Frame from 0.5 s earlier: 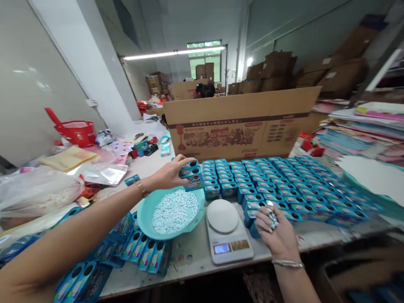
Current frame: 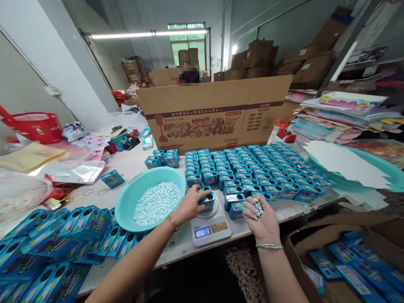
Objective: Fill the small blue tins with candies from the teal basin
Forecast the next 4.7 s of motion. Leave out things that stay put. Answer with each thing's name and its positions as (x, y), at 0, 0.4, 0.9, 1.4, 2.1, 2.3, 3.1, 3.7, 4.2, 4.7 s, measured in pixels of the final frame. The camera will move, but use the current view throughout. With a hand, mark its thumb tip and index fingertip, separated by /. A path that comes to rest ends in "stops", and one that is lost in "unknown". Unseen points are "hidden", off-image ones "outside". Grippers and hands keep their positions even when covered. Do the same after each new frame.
handful of pale blue candies: (258, 207) (245, 200) (240, 192) (232, 187) (233, 186) (235, 186) (232, 185) (232, 188) (220, 193) (218, 194)
small blue tin: (206, 199) (204, 198) (204, 195) (204, 195) (204, 195) (204, 195) (204, 194) (205, 194) (203, 184) (213, 190)
small blue tin: (202, 190) (191, 205) (174, 229) stops
left hand: (203, 207)/(210, 192) (195, 208)/(203, 194) (164, 242)/(178, 230) (169, 239)/(176, 225) (180, 211)/(179, 194) (190, 201)/(188, 182) (201, 199)/(201, 181) (202, 199)/(202, 190) (201, 188)/(206, 180) (205, 192)/(216, 183)
right hand: (254, 195)/(259, 201) (241, 189)/(247, 193) (237, 181)/(240, 185) (230, 177)/(231, 179) (232, 176)/(234, 178) (235, 176)/(237, 178) (233, 175)/(232, 176) (235, 178)/(234, 178) (224, 183)/(223, 184) (213, 184)/(212, 184)

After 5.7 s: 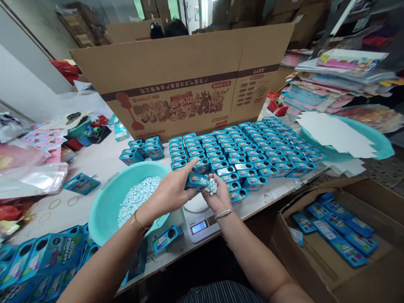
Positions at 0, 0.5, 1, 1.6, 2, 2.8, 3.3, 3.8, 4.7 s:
handful of pale blue candies: (211, 186) (226, 183) (232, 180) (231, 180) (228, 180) (212, 185) (229, 182) stops
small blue tin: (198, 181) (194, 184) (191, 189) (191, 186) (196, 185) (202, 179) (195, 187) (189, 190) (199, 188)
left hand: (194, 188)/(199, 160) (194, 189)/(194, 169) (193, 187)/(185, 158) (195, 194)/(191, 167) (197, 195)/(195, 179) (194, 186)/(201, 182) (194, 190)/(193, 181) (191, 190)/(177, 159) (196, 193)/(196, 183)
right hand: (211, 173)/(213, 175) (228, 173)/(229, 173) (235, 170)/(234, 170) (234, 170)/(233, 170) (231, 171)/(230, 171) (215, 174)/(215, 176) (231, 172)/(231, 173) (231, 170)/(232, 172) (227, 172)/(231, 173)

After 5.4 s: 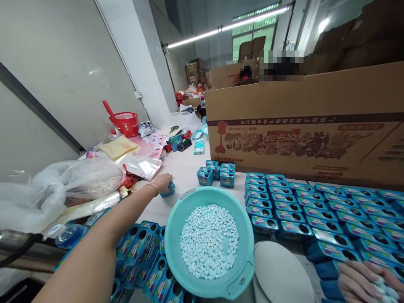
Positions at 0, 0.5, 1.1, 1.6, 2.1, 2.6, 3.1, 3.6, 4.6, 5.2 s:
handful of pale blue candies: (371, 296) (352, 275) outside outside outside outside (338, 263) (329, 255) outside (375, 301)
small blue tin: (207, 177) (207, 177) (212, 165) (290, 266) (292, 271) (287, 266) (287, 266) (287, 266) (287, 266) (293, 265)
small blue tin: (203, 178) (203, 178) (206, 166) (291, 285) (289, 284) (243, 270) (250, 261) (249, 260) (236, 274) (235, 283)
left hand: (167, 190)/(170, 184) (196, 183)/(203, 165) (210, 174)/(210, 156) (294, 297)/(294, 261) outside/(298, 268) (247, 281)/(237, 245) (245, 270)/(246, 246) (240, 262)/(244, 250) (224, 264)/(228, 253) (295, 288)/(288, 254)

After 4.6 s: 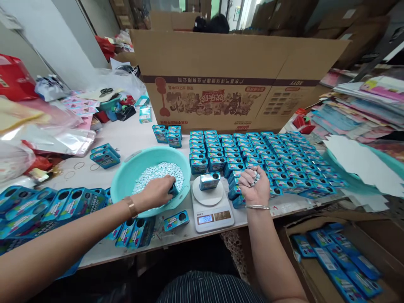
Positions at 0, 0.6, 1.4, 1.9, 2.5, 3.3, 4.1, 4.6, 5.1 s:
handful of pale blue candies: (255, 178) (242, 179) (224, 179) (234, 179) (254, 179) (239, 175) (225, 166) (226, 167) (228, 169)
small blue tin: (210, 181) (212, 179) (225, 168) (221, 170) (209, 182) (207, 183) (211, 180) (211, 180) hidden
left hand: (169, 193)/(173, 187) (212, 189)/(211, 175) (216, 170)/(218, 171) (216, 174)/(216, 170) (213, 187)/(210, 161) (202, 188)/(203, 171) (214, 186)/(212, 173) (214, 185)/(212, 174) (222, 172)/(223, 173)
right hand: (254, 165)/(257, 171) (246, 167)/(246, 171) (228, 170)/(229, 170) (237, 167)/(238, 170) (253, 165)/(256, 170) (237, 159)/(237, 168) (232, 151)/(227, 161) (229, 152)/(228, 161) (230, 152)/(230, 163)

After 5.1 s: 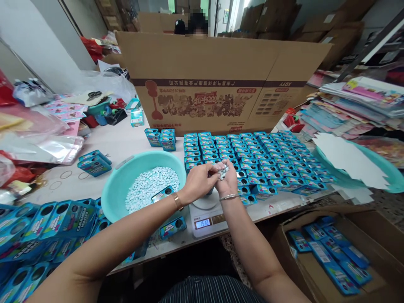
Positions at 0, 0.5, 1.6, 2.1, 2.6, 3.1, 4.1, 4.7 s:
handful of pale blue candies: (223, 172) (227, 171) (242, 174) (242, 172) (241, 171) (247, 178) (245, 177) (230, 168)
small blue tin: hidden hidden (196, 165) (112, 149) (103, 166) (100, 168) stops
small blue tin: (163, 195) (163, 195) (163, 195) (163, 195) (163, 195) (164, 193) (203, 186) (200, 183)
left hand: (218, 175)/(218, 176) (218, 180)/(222, 180) (192, 171)/(191, 165) (111, 153)/(112, 149) (108, 163)/(110, 157) (160, 195)/(159, 193) (190, 173)/(186, 146) (197, 190)/(195, 171)
right hand: (225, 154)/(225, 165) (236, 154)/(231, 167) (241, 163)/(248, 166) unknown

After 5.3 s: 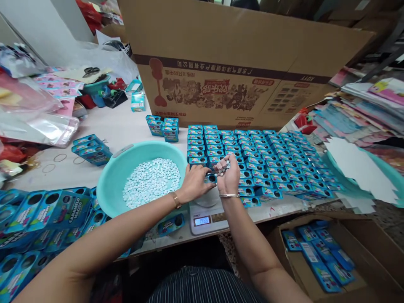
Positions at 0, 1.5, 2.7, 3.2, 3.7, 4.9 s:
left hand: (215, 184)/(211, 174) (212, 188)/(210, 173) (213, 184)/(226, 173) (210, 185)/(221, 175) (210, 187)/(223, 176) (210, 182)/(220, 172)

